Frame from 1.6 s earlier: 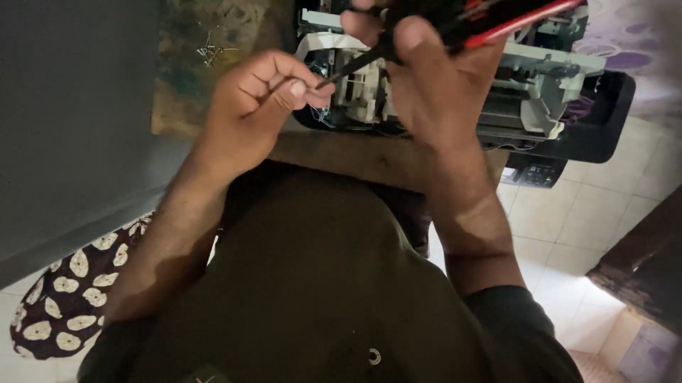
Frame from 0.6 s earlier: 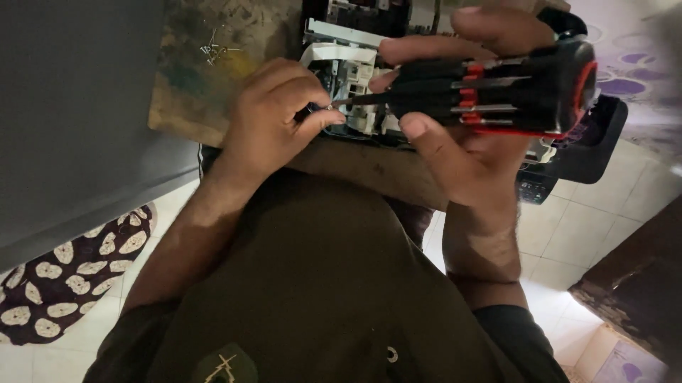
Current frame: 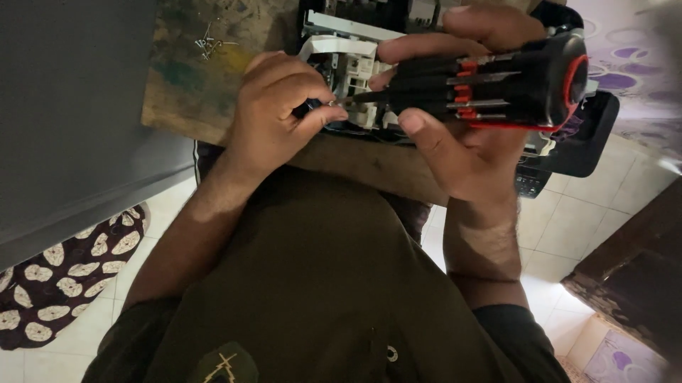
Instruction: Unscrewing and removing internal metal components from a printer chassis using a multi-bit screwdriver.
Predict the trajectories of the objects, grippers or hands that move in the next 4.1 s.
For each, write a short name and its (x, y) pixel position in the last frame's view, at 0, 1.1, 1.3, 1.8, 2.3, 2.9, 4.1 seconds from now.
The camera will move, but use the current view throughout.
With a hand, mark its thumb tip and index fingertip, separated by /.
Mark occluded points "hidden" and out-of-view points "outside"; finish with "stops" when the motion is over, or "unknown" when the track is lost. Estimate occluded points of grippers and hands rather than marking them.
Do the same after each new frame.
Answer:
black and red multi-bit screwdriver: (480, 87) (465, 94) (447, 98) (436, 59) (391, 51) (379, 54) (363, 84)
left hand: (352, 110)/(326, 104) (355, 110)/(342, 107) (355, 104)/(345, 105) (349, 112)/(343, 102) (286, 79)/(304, 82) (281, 83)/(300, 86) (340, 120)/(322, 85)
right hand: (398, 113)/(457, 30) (387, 125)/(428, 49) (380, 131)/(403, 56) (370, 100)/(394, 28) (341, 79)/(354, 47) (334, 83)/(347, 47) (317, 115)/(332, 71)

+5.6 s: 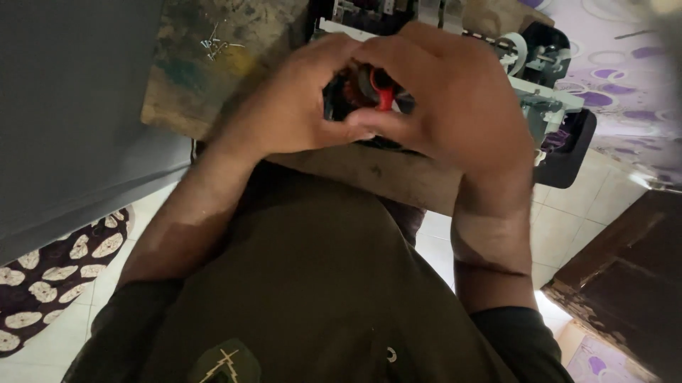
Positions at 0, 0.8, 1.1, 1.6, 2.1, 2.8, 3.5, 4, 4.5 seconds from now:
left hand: (379, 127)/(382, 62) (383, 131)/(380, 68) (361, 124)/(378, 54) (365, 135)/(365, 68) (368, 127)/(370, 78) (368, 131)/(365, 59) (358, 117)/(385, 69) (370, 124)/(378, 66) (360, 127)/(368, 70)
right hand: (351, 126)/(356, 52) (342, 129)/(377, 64) (363, 126)/(352, 74) (342, 121)/(403, 74) (329, 145)/(363, 45) (339, 119)/(366, 55) (352, 104)/(342, 66) (347, 131)/(354, 55) (341, 92)/(382, 77)

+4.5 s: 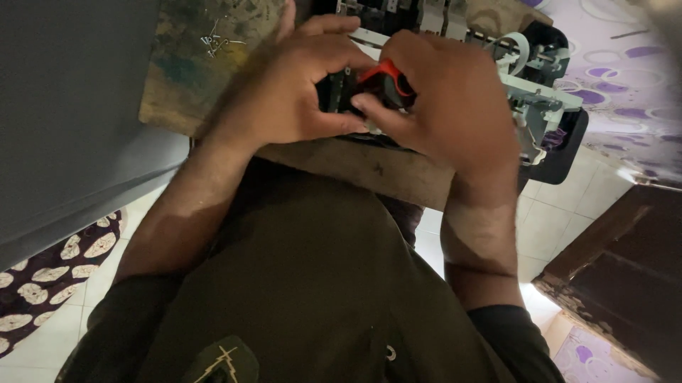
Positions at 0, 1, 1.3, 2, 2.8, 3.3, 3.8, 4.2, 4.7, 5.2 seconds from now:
black and red multi-bit screwdriver: (380, 87) (376, 90) (381, 92) (382, 96) (513, 102) (484, 95) stops
white flat ribbon cable: hidden hidden (338, 45) (338, 45) (350, 56) (357, 58) (366, 54) (373, 56) stops
left hand: (366, 128)/(375, 71) (370, 118)/(381, 79) (321, 70)/(350, 10) (342, 59)/(333, 25) (336, 67)/(326, 62) (348, 79)/(356, 39) (352, 60)/(340, 55) (358, 45)/(350, 48) (347, 52)/(352, 57) (367, 46)/(355, 44)
right hand: (349, 93)/(391, 79) (366, 109)/(365, 68) (357, 111)/(376, 75) (346, 113)/(373, 76) (548, 97)/(495, 88) (502, 88)/(457, 83) (503, 92)/(454, 82) (475, 111)/(447, 93) stops

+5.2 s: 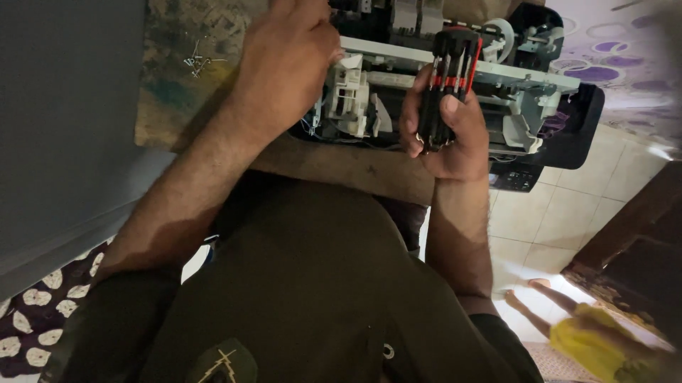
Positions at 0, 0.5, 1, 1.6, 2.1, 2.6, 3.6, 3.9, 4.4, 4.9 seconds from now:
black and red multi-bit screwdriver: (448, 90) (449, 91) (449, 90) (449, 91) (448, 89) (448, 90) (446, 88) (390, 120) (395, 110) (360, 110)
white flat ribbon cable: (347, 61) (347, 59) (321, 53) (324, 56) (325, 60) (326, 57) (343, 61) (348, 65) (349, 64) hidden
left hand: (340, 50)/(327, 50) (340, 53)/(324, 49) (330, 66)/(312, 44) (314, 71)/(305, 58) (319, 70)/(303, 85) (328, 57)/(315, 86) (334, 40)/(311, 69) (344, 47)/(316, 71) (342, 44)/(318, 70) (345, 32)/(315, 50)
right hand: (445, 104)/(417, 90) (446, 104)/(417, 90) (445, 103)/(418, 88) (445, 106)/(418, 90) (442, 105)/(417, 90) (442, 104)/(416, 89) (440, 106)/(417, 92) (371, 164)/(353, 114) (382, 141)/(369, 76) (343, 144)/(337, 112)

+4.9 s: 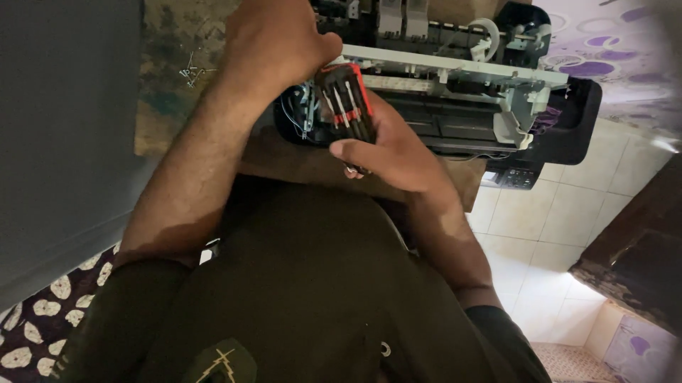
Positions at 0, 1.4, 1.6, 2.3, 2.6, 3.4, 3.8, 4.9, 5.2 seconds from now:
black and red multi-bit screwdriver: (347, 112) (402, 143) (392, 119) (344, 78) (349, 73) (351, 83) (345, 89) (353, 87) (337, 87)
white flat ribbon cable: hidden (325, 70) (321, 73) (306, 68) (307, 64) (309, 65) (306, 62) (311, 69) hidden
left hand: (333, 37)/(304, 56) (331, 83)/(297, 101) (333, 90)/(305, 96) (324, 93)/(305, 93) (319, 88)/(302, 97) (320, 87)/(303, 91) (318, 81)/(299, 86) (321, 84)/(301, 89) (321, 88)/(303, 88)
right hand: (332, 146)/(326, 115) (385, 174)/(370, 138) (376, 156)/(359, 104) (333, 109)/(318, 85) (339, 105)/(326, 76) (340, 115)/(325, 87) (337, 123)/(316, 99) (349, 122)/(334, 97) (335, 121)/(319, 97)

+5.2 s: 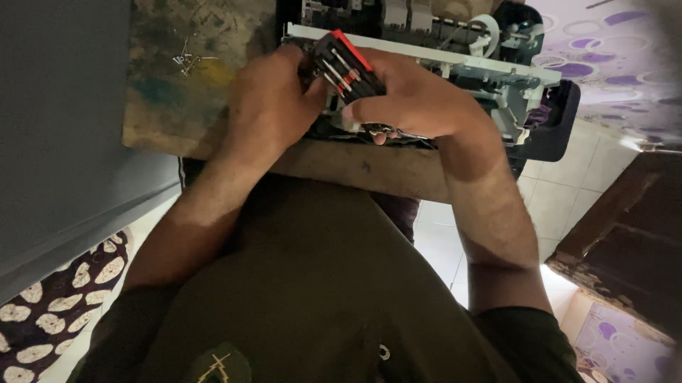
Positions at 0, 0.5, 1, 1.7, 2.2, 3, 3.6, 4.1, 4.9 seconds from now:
black and red multi-bit screwdriver: (348, 77) (340, 74) (353, 64) (339, 65) (346, 63) (339, 70) (329, 70) (332, 72) (328, 76)
left hand: (325, 79)/(307, 78) (322, 80)/(310, 87) (332, 62)/(304, 93) (320, 69)/(303, 91) (317, 63)/(302, 75) (317, 69)/(306, 70) (322, 68)/(316, 63) (323, 67)/(317, 68) (323, 84)/(312, 67)
right hand: (347, 111)/(328, 87) (335, 110)/(315, 87) (343, 102)/(331, 77) (335, 103)/(319, 70) (343, 101)/(332, 78) (342, 106)/(324, 80) (337, 106)/(328, 87) (343, 106)/(325, 84) (340, 110)/(345, 100)

